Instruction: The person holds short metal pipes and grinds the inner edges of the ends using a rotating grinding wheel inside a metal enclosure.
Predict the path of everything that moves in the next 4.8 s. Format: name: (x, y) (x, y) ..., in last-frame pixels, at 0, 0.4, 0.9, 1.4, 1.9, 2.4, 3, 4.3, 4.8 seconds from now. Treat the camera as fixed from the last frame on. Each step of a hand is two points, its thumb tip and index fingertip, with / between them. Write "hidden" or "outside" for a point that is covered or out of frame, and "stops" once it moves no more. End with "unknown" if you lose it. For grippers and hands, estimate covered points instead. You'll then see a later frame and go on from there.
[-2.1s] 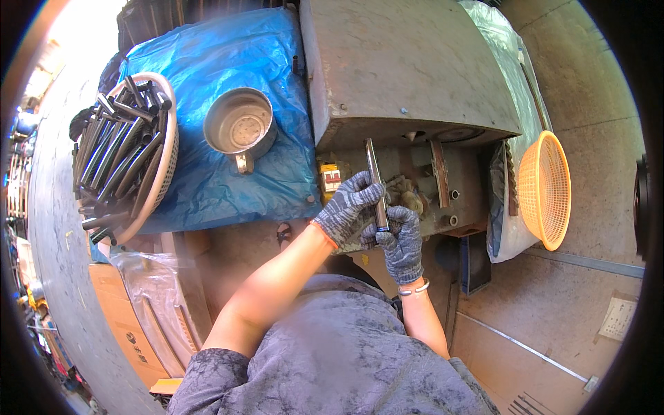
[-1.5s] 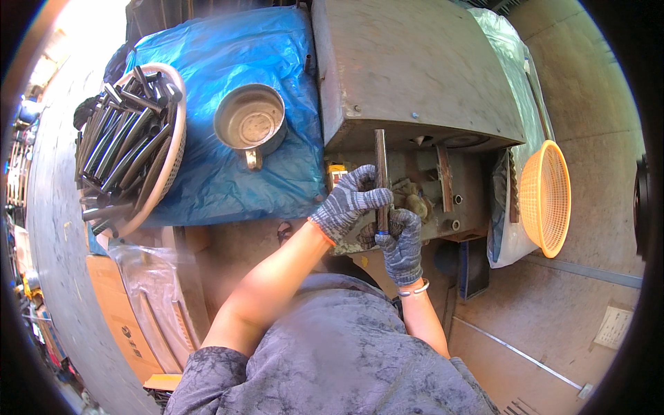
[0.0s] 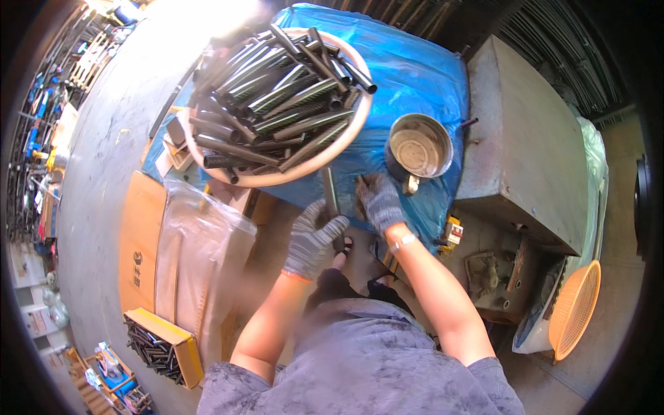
short dark metal pipe: (333, 207) (375, 216) (509, 285) (508, 256) stops
small dark cylindrical plug: (361, 183) (455, 240) stops
left hand: (344, 221)/(340, 209) (390, 235)/(382, 222) (501, 294)/(502, 275) (511, 262)/(505, 251) stops
right hand: (354, 187)/(357, 187) (379, 249)/(385, 232) (490, 306)/(497, 302) (504, 274)/(510, 271) (502, 280)/(510, 269) (502, 279)/(509, 269) (503, 278)/(509, 270) (497, 277)/(501, 274) (499, 276)/(502, 275)

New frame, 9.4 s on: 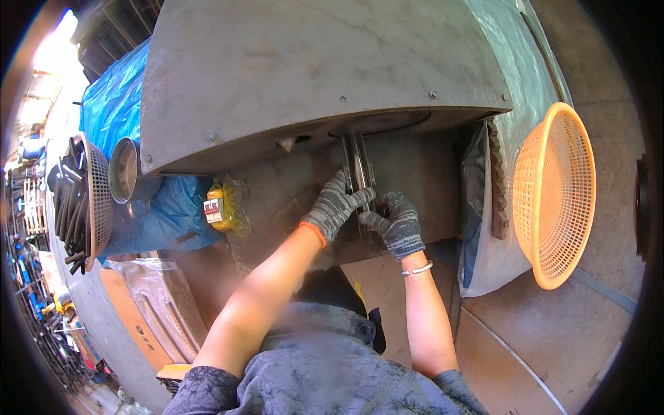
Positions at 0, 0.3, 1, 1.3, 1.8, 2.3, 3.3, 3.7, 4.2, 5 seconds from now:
short dark metal pipe: (360, 172) (360, 171) (360, 171) (360, 171) (358, 171) (359, 171) (357, 171) (359, 170) (360, 171) (345, 219)
left hand: (372, 191)/(367, 169) (372, 193)/(366, 171) (372, 193)/(367, 172) (371, 192)/(368, 173) (370, 192)/(367, 172) (371, 191)/(368, 172) (369, 190)/(366, 173) (370, 191)/(367, 171) (371, 191)/(367, 173) (349, 218)/(348, 194)
right hand: (363, 216)/(373, 206) (374, 217)/(377, 210) (371, 212)/(369, 206) (371, 213)/(370, 206) (371, 213)/(371, 204) (370, 213)/(369, 204) (371, 213)/(370, 205) (371, 212)/(371, 206) (371, 213)/(368, 208) (350, 260)/(358, 238)

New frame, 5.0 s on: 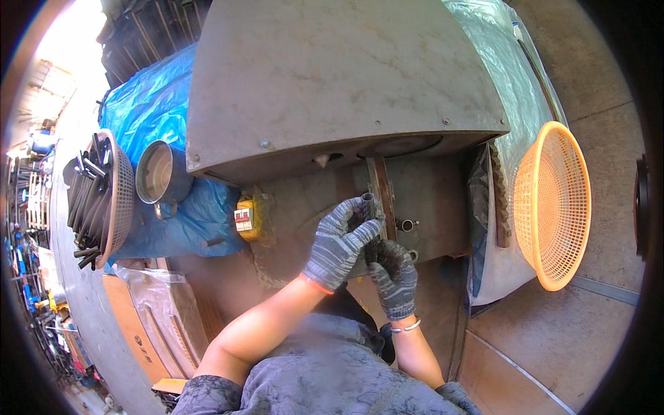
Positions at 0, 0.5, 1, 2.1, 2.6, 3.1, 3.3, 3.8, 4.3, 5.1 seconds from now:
short dark metal pipe: (370, 228) (358, 226) (338, 205) (335, 231) (341, 240) (359, 232) (399, 209) (402, 183) (399, 179) (388, 230)
left hand: (375, 225)/(374, 205) (367, 220)/(364, 205) (336, 194)/(342, 191) (339, 226)/(337, 201) (343, 224)/(342, 195) (366, 220)/(367, 198) (400, 208)/(402, 202) (402, 177)/(406, 175) (401, 168)/(404, 167) (393, 212)/(395, 194)
right hand: (372, 267)/(380, 247) (356, 266)/(360, 249) (341, 240)/(343, 220) (336, 264)/(334, 245) (332, 277)/(334, 250) (354, 266)/(351, 250) (393, 249)/(392, 241) (404, 215)/(403, 209) (401, 205)/(395, 208) (381, 261)/(393, 244)

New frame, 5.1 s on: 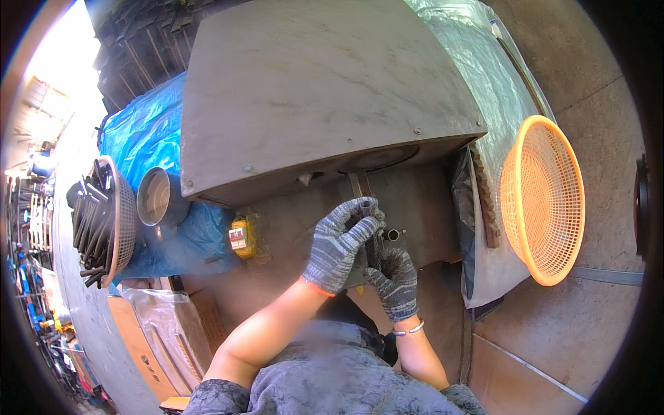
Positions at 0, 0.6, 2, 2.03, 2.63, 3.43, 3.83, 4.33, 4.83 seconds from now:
short dark metal pipe: (371, 241) (355, 250) (365, 237) (366, 232) (366, 209) (365, 204) stops
left hand: (372, 223)/(374, 205) (354, 232)/(353, 213) (370, 219)/(361, 210) (373, 216)/(363, 207) (377, 214)/(368, 204) (374, 219)/(371, 205) stops
right hand: (369, 270)/(379, 253) (353, 283)/(359, 271) (368, 272)/(377, 255) (371, 269)/(380, 252) (375, 245)/(378, 230) (376, 238)/(377, 231) stops

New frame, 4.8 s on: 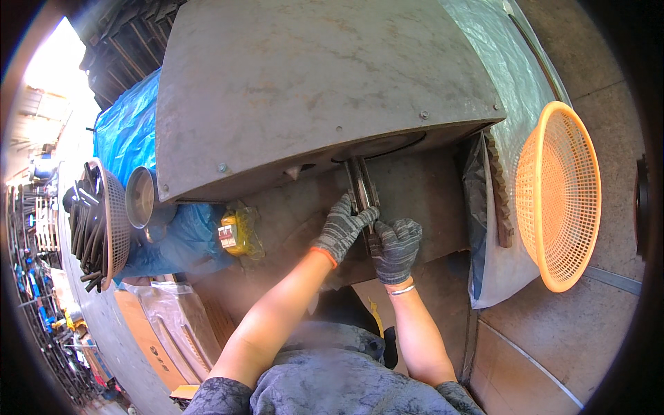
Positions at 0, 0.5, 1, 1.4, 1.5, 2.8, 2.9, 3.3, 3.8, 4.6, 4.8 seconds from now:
left hand: (374, 211)/(373, 194) (374, 210)/(373, 195) (375, 210)/(373, 195) (373, 209)/(371, 195) (373, 209)/(372, 195) (374, 209)/(369, 193) (375, 210)/(369, 193) (374, 209)/(368, 192) (375, 209)/(367, 192) (378, 209)/(364, 192) (368, 212)/(352, 193)

